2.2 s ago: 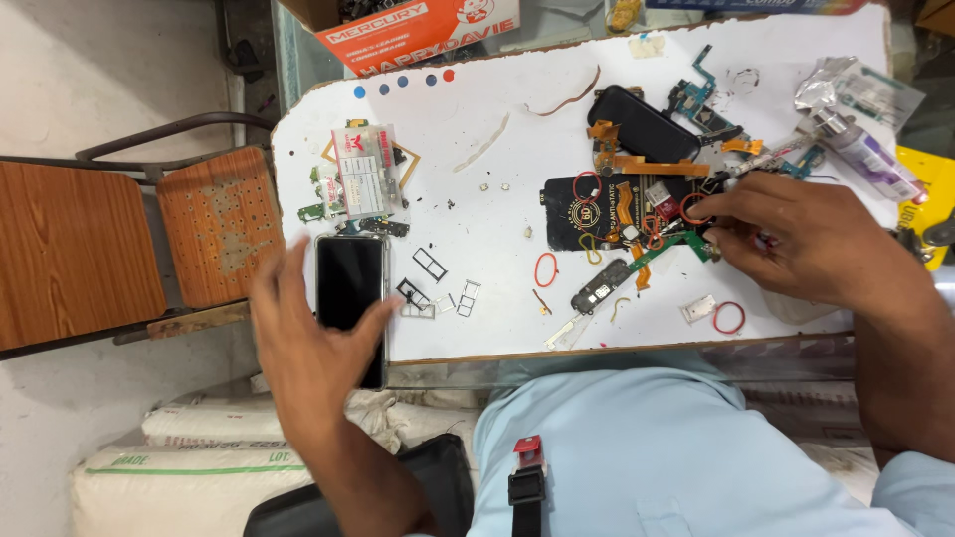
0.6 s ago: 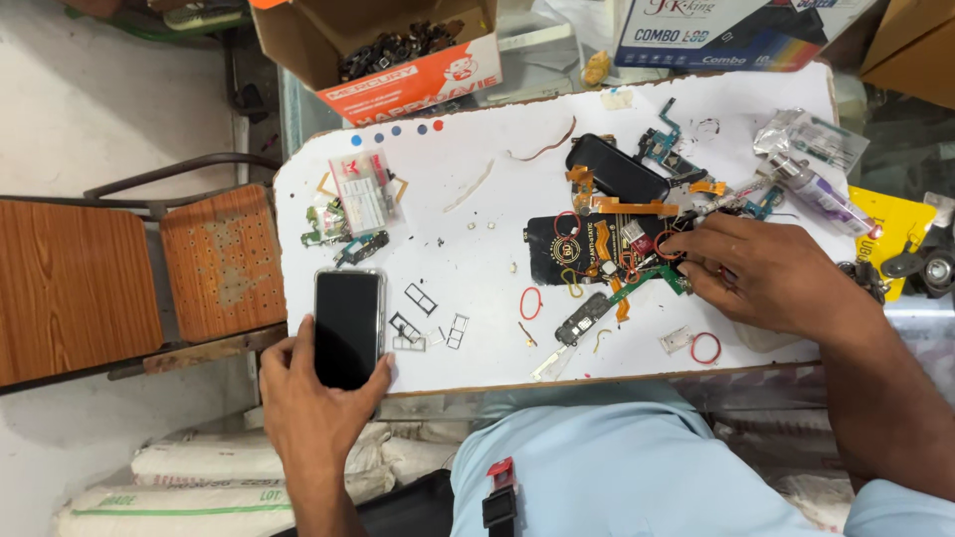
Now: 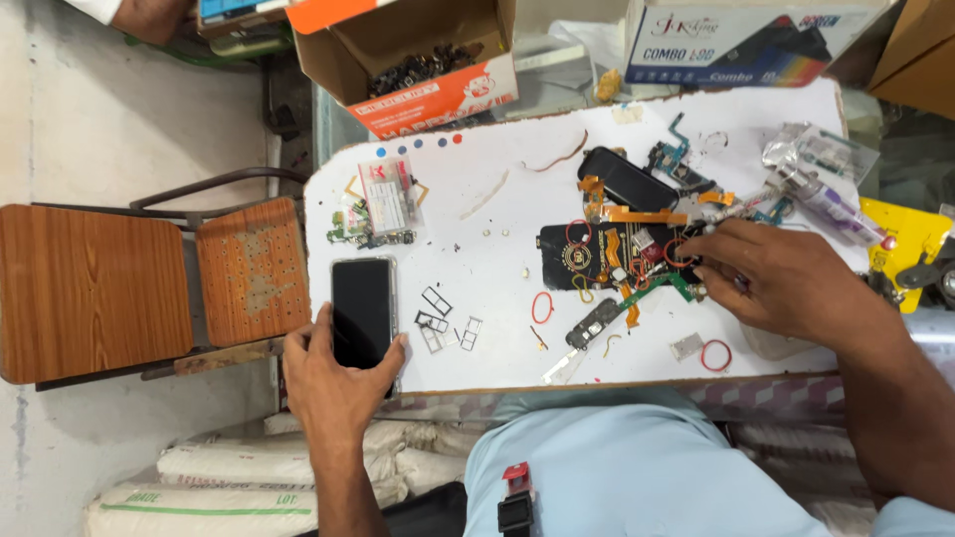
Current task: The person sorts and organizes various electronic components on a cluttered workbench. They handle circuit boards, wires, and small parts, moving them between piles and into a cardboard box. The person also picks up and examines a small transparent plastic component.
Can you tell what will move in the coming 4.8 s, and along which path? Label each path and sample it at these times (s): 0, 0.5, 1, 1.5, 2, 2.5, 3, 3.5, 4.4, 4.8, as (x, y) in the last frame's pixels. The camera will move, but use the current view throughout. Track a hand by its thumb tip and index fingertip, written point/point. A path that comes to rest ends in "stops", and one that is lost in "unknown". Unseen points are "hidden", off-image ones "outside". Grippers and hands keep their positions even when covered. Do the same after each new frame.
black phone speaker module: (592, 322) (592, 322) (592, 322) (592, 322) (592, 322) (594, 314) (580, 284) (549, 268) (573, 271) (565, 251)
red rubber band: (677, 252) (671, 251) hidden hidden hidden hidden hidden (759, 252) (735, 251) (748, 237)
left hand: (401, 345)/(324, 309) (403, 332)/(330, 292) (506, 339)/(451, 279) (600, 378)/(592, 278) (609, 340)/(585, 277) (604, 328)/(598, 301) (569, 286)/(563, 277) (550, 270)/(543, 256) (559, 284)/(565, 262) (551, 281)/(551, 267)
right hand: (695, 281)/(683, 252) (695, 276)/(676, 247) (696, 266)/(691, 249) (695, 255)/(696, 235) (697, 299)/(697, 232) (705, 270)/(695, 243) (670, 288)/(667, 277) (780, 249)/(785, 232) (739, 261)/(750, 252) (770, 244)/(769, 232)

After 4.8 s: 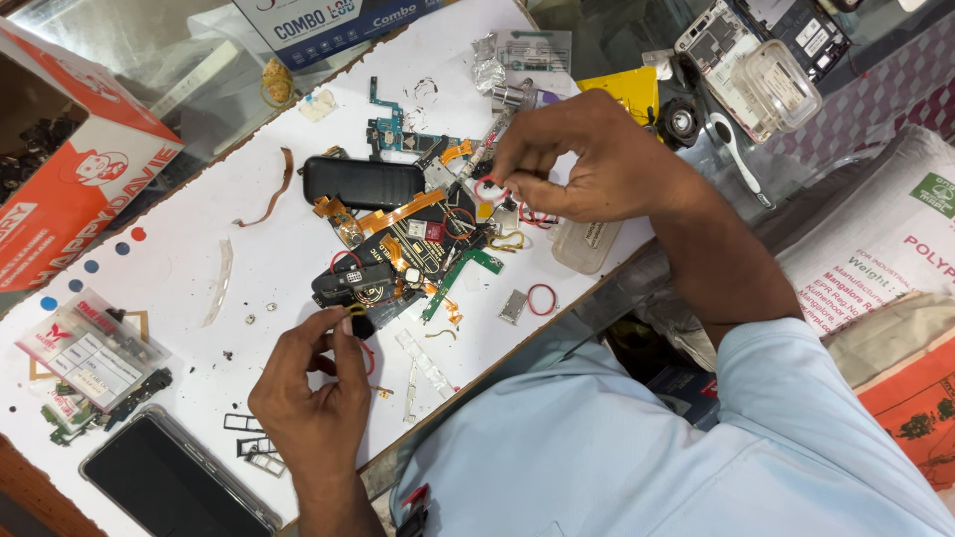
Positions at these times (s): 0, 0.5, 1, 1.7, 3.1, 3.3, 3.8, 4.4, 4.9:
black phone speaker module: (355, 283) (355, 283) (355, 283) (355, 283) (355, 283) (355, 283) (355, 283) (353, 305) (343, 293)
red rubber band: (366, 358) (360, 347) (355, 336) (344, 353) (345, 359) (347, 360) hidden hidden (349, 365)
red rubber band: (491, 188) (502, 240) (357, 339) (346, 361) (335, 346) (337, 347) hidden hidden (342, 345)
yellow rubber band: (358, 309) (352, 317) hidden hidden (332, 355) (329, 353) hidden hidden hidden
left hand: (343, 323)/(334, 311) (360, 327)/(343, 319) (378, 335)/(349, 306) (345, 373)/(338, 364) (347, 389)/(323, 349) (340, 372)/(309, 367) (429, 344)/(415, 302) (355, 318)/(351, 305) (318, 317)/(313, 310)
right hand: (513, 185)/(505, 174) (513, 240)/(489, 241) (372, 352)/(367, 328) (366, 377)/(370, 346) (424, 273)/(430, 259) (432, 254)/(434, 237) (464, 211)/(452, 194) (466, 147)/(457, 155) (424, 211)/(426, 220)

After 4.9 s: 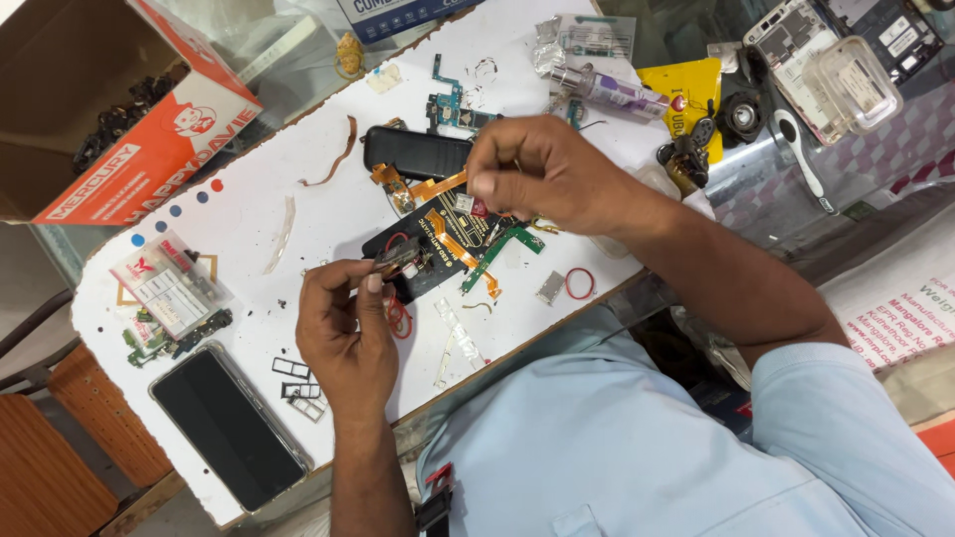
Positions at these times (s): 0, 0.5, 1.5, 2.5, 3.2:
black phone speaker module: (397, 258) (397, 285) (407, 267) hidden hidden
short orange flex cable: (461, 254) (452, 253) (469, 295) stops
small square black-framed component: hidden hidden (411, 269) (393, 270) (326, 237)
left hand: (374, 275)/(370, 268) (375, 282)/(376, 272) (403, 296)/(383, 255) (387, 283)/(379, 269) (360, 283)/(342, 246)
right hand: (479, 181)/(480, 190) (445, 293)/(419, 242) (415, 267)/(389, 244) (431, 261)/(408, 248) (441, 249)/(440, 234)

